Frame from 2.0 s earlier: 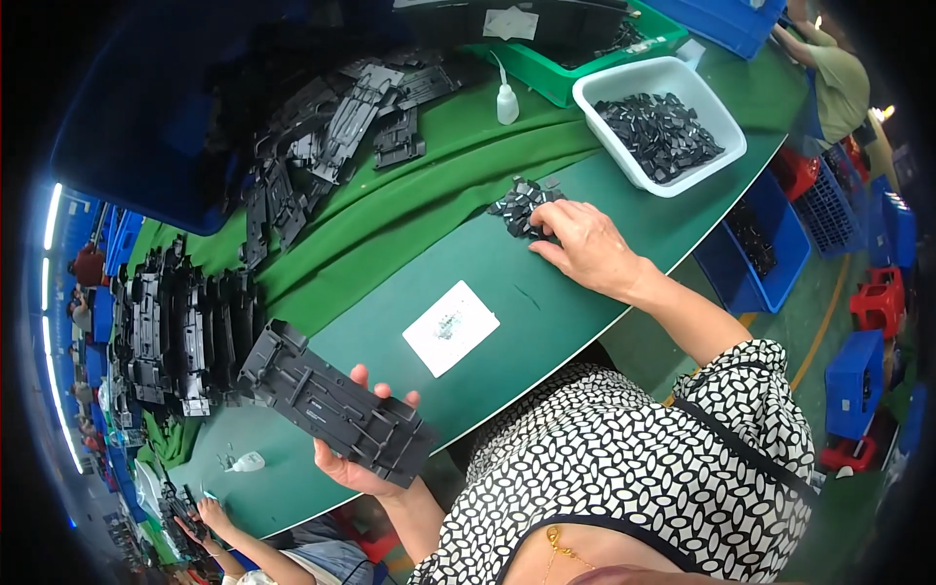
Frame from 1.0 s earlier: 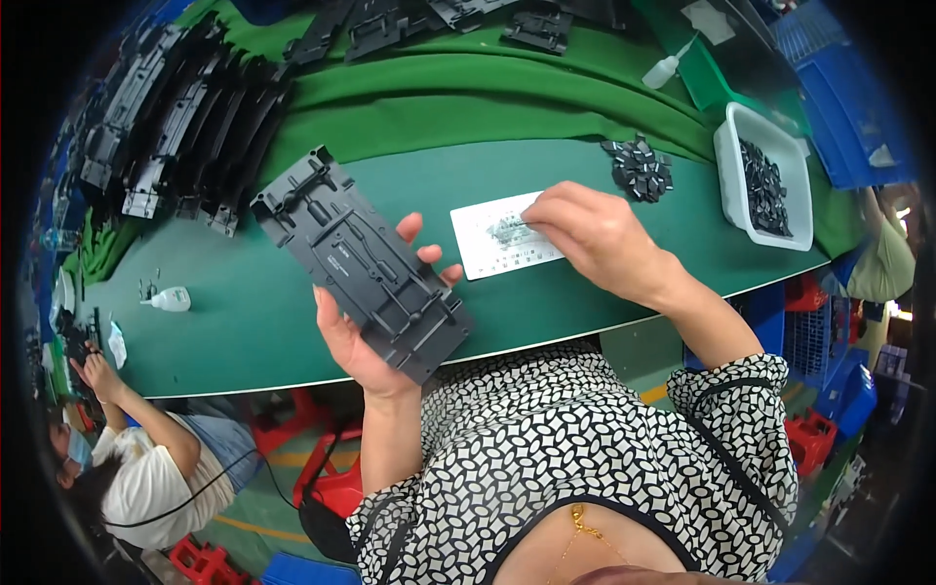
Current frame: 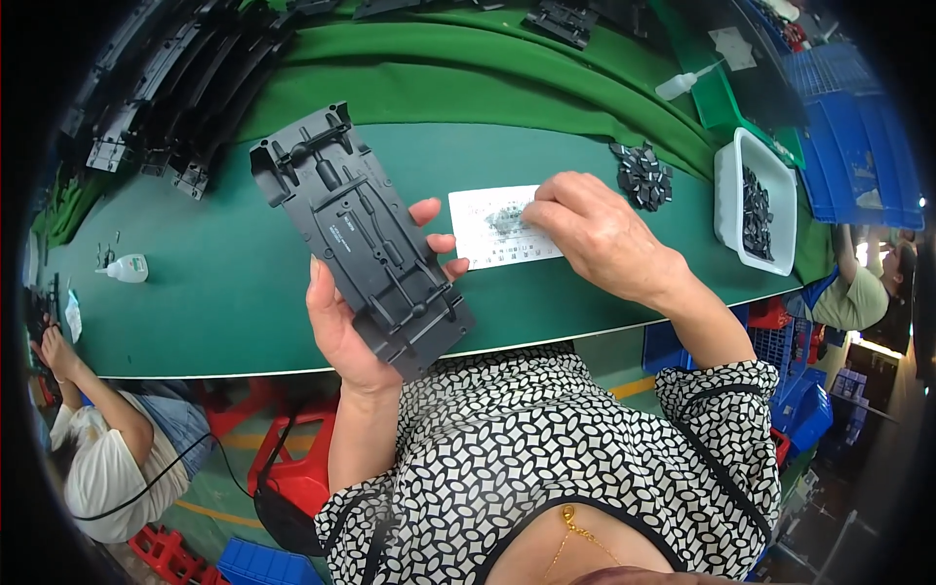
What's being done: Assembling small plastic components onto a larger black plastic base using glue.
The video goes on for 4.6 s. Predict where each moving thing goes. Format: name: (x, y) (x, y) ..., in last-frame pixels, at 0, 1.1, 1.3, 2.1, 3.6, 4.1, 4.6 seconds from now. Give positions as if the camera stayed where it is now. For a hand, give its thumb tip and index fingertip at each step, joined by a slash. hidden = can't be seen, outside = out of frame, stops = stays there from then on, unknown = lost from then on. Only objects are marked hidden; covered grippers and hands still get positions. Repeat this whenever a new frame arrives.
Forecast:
small black plastic tab: (521, 216) (494, 222) (510, 231) (519, 217) (516, 211) (513, 218) (516, 233)
right hand: (553, 232)/(537, 216) (536, 231)/(511, 224) (546, 237)/(521, 231) (545, 223)/(538, 216) (534, 214)/(542, 208) (528, 218)/(539, 213) (526, 221)/(533, 230)

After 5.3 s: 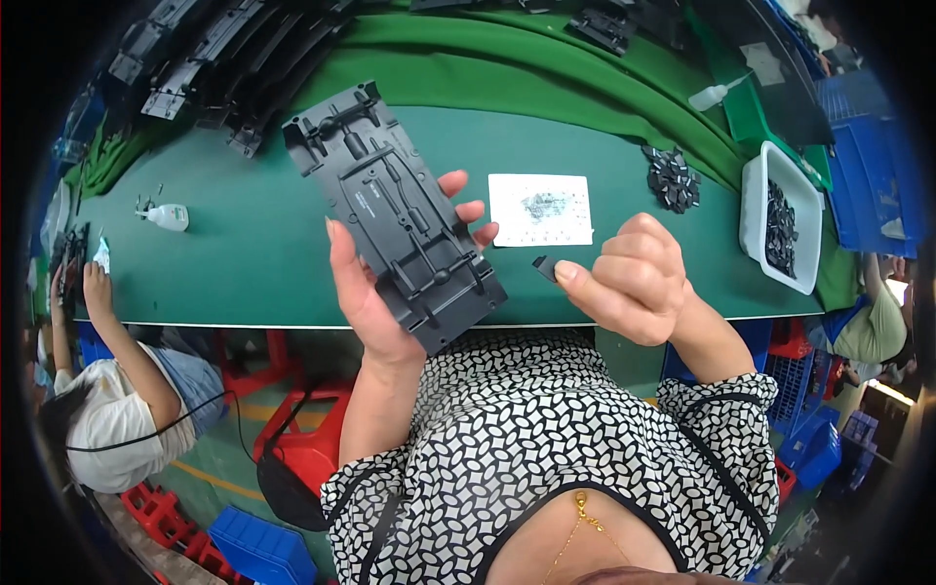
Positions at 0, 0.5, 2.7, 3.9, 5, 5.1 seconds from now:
black plastic toy car chassis: (393, 215) (394, 208) (414, 211) (384, 171) stops
small black plastic tab: (544, 268) (533, 291) (485, 231) hidden hidden hidden
small translucent glue bottle: (168, 216) (168, 216) (168, 216) (168, 216) (394, 217) (410, 218)
left hand: (323, 225)/(418, 163) (316, 232)/(426, 157) (339, 182)/(425, 140) (269, 173)/(282, 170) (393, 233)/(392, 183) (413, 236)/(420, 186)
right hand: (574, 267)/(567, 265) (567, 299)/(555, 286) (516, 252)/(507, 240) (602, 183)/(592, 176) (633, 165)/(618, 158) (628, 166)/(615, 157)

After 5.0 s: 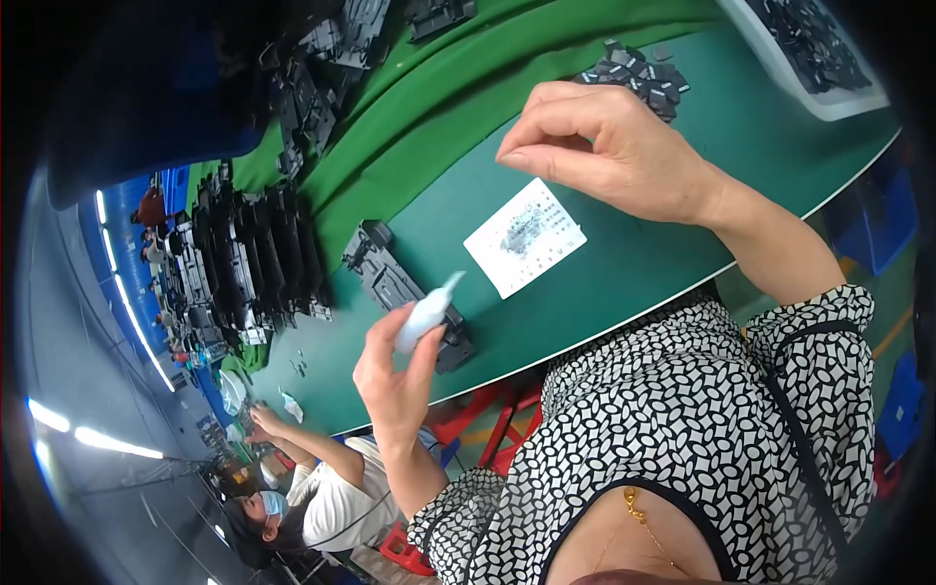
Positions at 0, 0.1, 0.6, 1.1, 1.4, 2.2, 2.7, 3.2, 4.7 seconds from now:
small translucent glue bottle: (427, 313) (435, 310) (448, 286) (451, 281) (453, 281) (454, 281) (450, 279) (432, 288) (399, 302)
left hand: (427, 332)/(398, 307) (439, 326)/(414, 299) (451, 308)/(432, 279) (449, 303)/(435, 271) (450, 302)/(437, 272) (450, 301)/(439, 273) (447, 301)/(433, 268) (435, 307)/(415, 281) (407, 321)/(397, 295)
right hand: (525, 164)/(520, 157) (522, 169)/(514, 162) (517, 175)/(516, 177) (513, 187)/(508, 180) (511, 192)/(506, 183) (511, 192)/(505, 182) (516, 185)/(513, 191) (520, 192)/(516, 192) (530, 175)/(517, 163)

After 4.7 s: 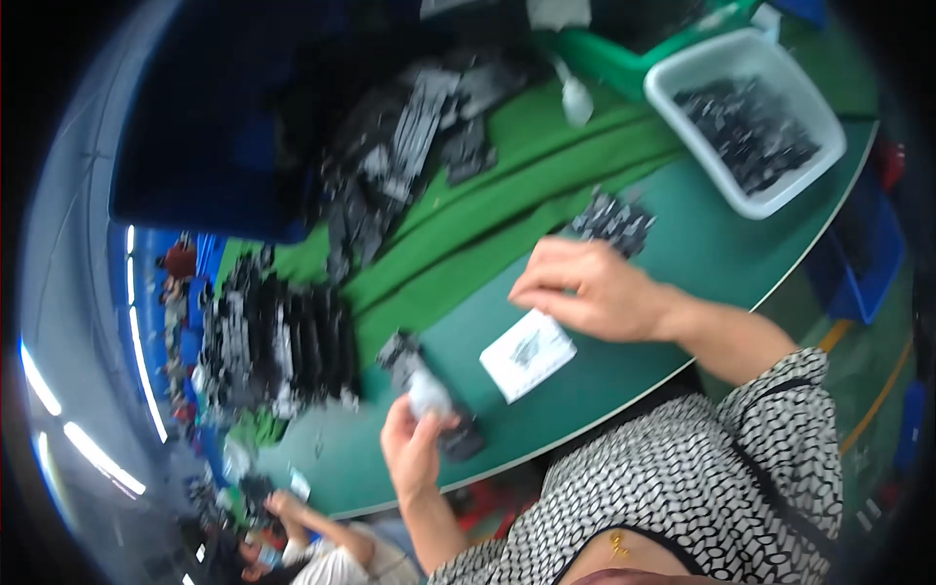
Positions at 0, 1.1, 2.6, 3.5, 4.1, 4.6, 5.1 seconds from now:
black plastic toy car chassis: (426, 392) (426, 392) (391, 402) (405, 387) (406, 357) (404, 367) (410, 372)
small translucent glue bottle: (427, 395) (332, 420) stops
left hand: (431, 411)/(424, 390) (346, 406)/(343, 412) (383, 417)/(389, 397) (379, 399)/(393, 349) (375, 386)/(409, 339) (375, 395)/(411, 347) (375, 395)/(410, 350)
right hand: (532, 303)/(524, 294) (542, 288)/(539, 285) (634, 238)/(630, 227) (626, 257)/(611, 241) (614, 261)/(613, 253) (607, 275)/(604, 265) (606, 274)/(595, 259)

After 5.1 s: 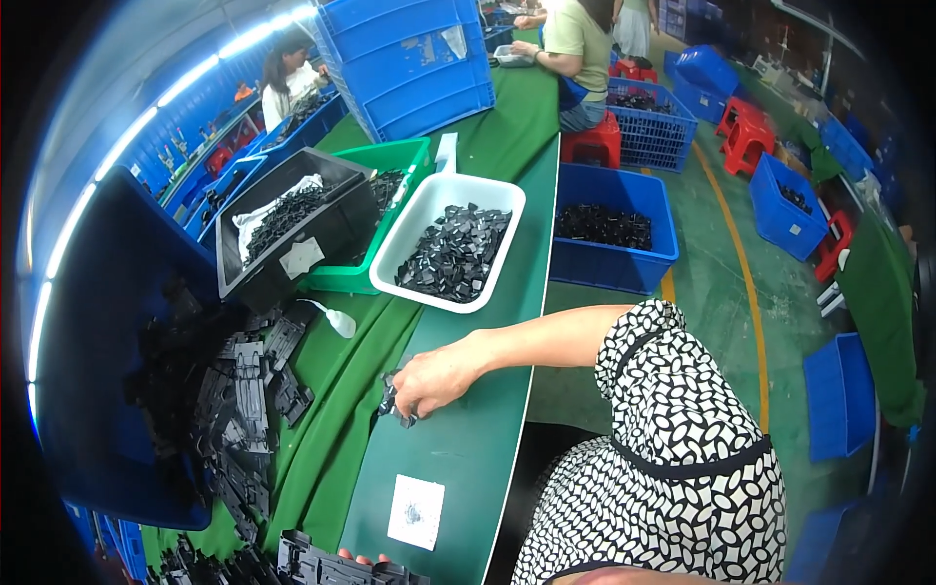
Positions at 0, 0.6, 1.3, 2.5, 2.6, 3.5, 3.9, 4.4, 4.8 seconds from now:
small black plastic tab: hidden hidden (407, 435) (410, 503) (408, 500) (416, 499) (418, 499) (412, 492) (407, 490)
right hand: (426, 420)/(413, 416) (404, 412)/(406, 408) (405, 425)/(409, 428) (413, 495)/(407, 494) (409, 492)/(405, 490) (426, 492)/(419, 490) (428, 492)/(421, 490) (416, 482)/(416, 477) (403, 485)/(409, 482)

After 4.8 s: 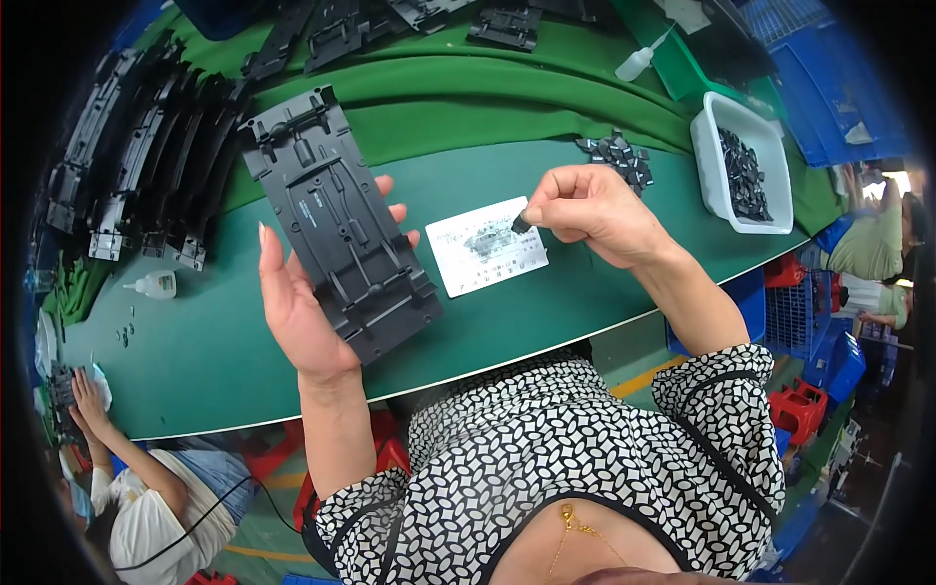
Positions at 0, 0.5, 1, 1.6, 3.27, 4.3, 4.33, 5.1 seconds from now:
black plastic toy car chassis: (338, 222) (341, 220) (341, 221) hidden (345, 206) (292, 217) (291, 218) (285, 223)
small black plastic tab: hidden hidden hidden hidden (421, 264) (374, 261) stops
small black plastic tab: (522, 222) (502, 232) (500, 239) (531, 206) (397, 323) (360, 334) (360, 334) (373, 337)
right hand: (528, 214)/(535, 219) (518, 234)/(517, 231) (517, 243)/(524, 238) (546, 199)/(548, 207) (432, 317)/(407, 317) (434, 317)/(414, 308) (433, 317)/(412, 311) (437, 333)/(406, 320)

